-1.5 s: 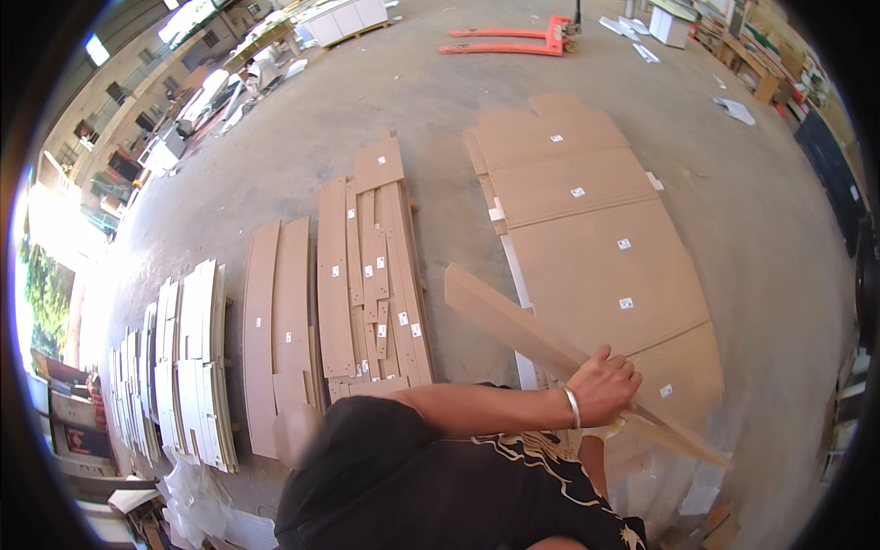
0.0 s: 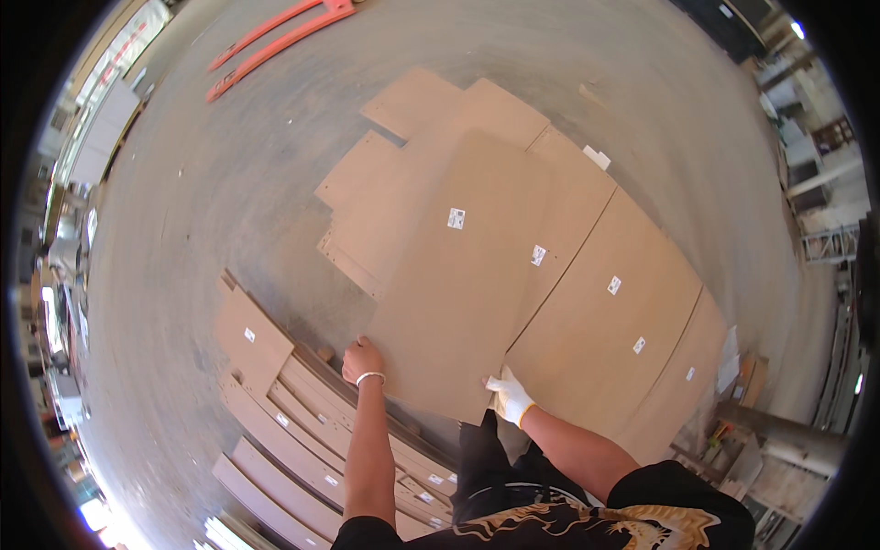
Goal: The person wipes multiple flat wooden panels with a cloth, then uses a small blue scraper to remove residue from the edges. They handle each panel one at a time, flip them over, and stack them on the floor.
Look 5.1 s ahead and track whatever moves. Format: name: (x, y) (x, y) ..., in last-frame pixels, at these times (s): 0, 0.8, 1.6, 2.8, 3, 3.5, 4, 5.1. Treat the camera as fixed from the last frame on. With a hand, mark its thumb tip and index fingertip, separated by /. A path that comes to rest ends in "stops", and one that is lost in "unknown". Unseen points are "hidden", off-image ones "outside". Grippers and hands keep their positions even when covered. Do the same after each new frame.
large tan wooden panel: (457, 275) (442, 186) (452, 183) hidden hidden hidden hidden hidden
off-white wiping cloth: hidden hidden outside outside outside outside outside (733, 505)
left hand: (361, 337)/(365, 348) (390, 309)/(381, 294) (452, 315)/(447, 315) (669, 489)/(669, 490) (693, 520)/(693, 523) (693, 524)/(698, 525) (691, 523)/(696, 522) (682, 542)/(684, 545)
right hand: (488, 375)/(490, 357) (495, 379)/(487, 375) (546, 506)/(547, 498) outside outside outside outside (725, 502)/(729, 496)

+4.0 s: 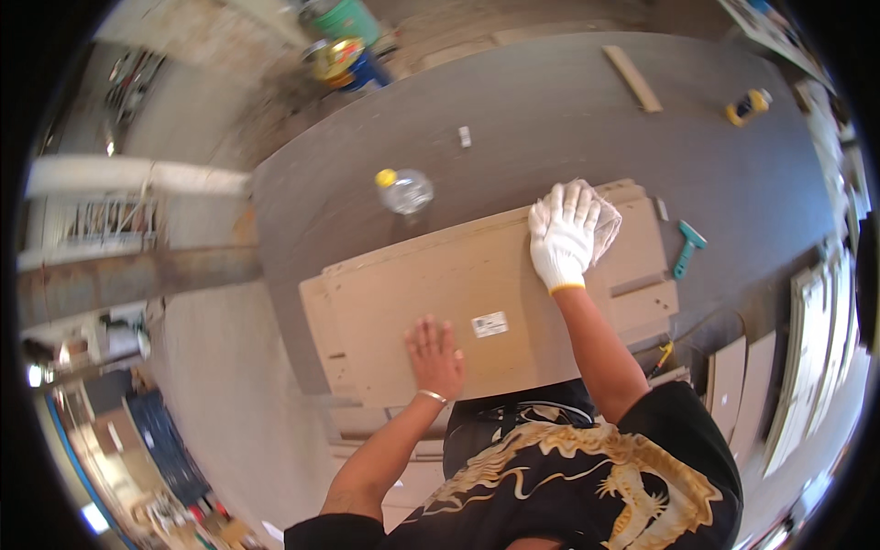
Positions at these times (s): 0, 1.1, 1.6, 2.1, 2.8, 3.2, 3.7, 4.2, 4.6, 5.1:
tan wooden panel with drilled holes: (465, 302) (465, 302) (465, 302) (465, 302) (465, 302) (465, 302) (465, 302) (465, 302) (479, 298) (486, 218)
off-white wiping cloth: (580, 223) (358, 395) (368, 382) (493, 376) (518, 378) (603, 240) (579, 356) (585, 398) (610, 393) (626, 379)
left hand: (458, 355)/(444, 324) (498, 363)/(498, 336) (417, 322)/(417, 299) (416, 312)/(421, 284) (412, 324)/(418, 296) (413, 327)/(420, 298) (407, 326)/(410, 294) (448, 366)/(461, 344) (452, 376)/(460, 351) (356, 308)/(355, 280)
right hand: (534, 225)/(552, 194) (377, 390)/(363, 381) (383, 410)/(382, 396) (464, 388)/(465, 373) (484, 391)/(489, 371) (559, 224)/(581, 198) (536, 363)/(553, 334) (611, 409)/(603, 383) (630, 401)/(624, 375) (635, 385)/(636, 362)

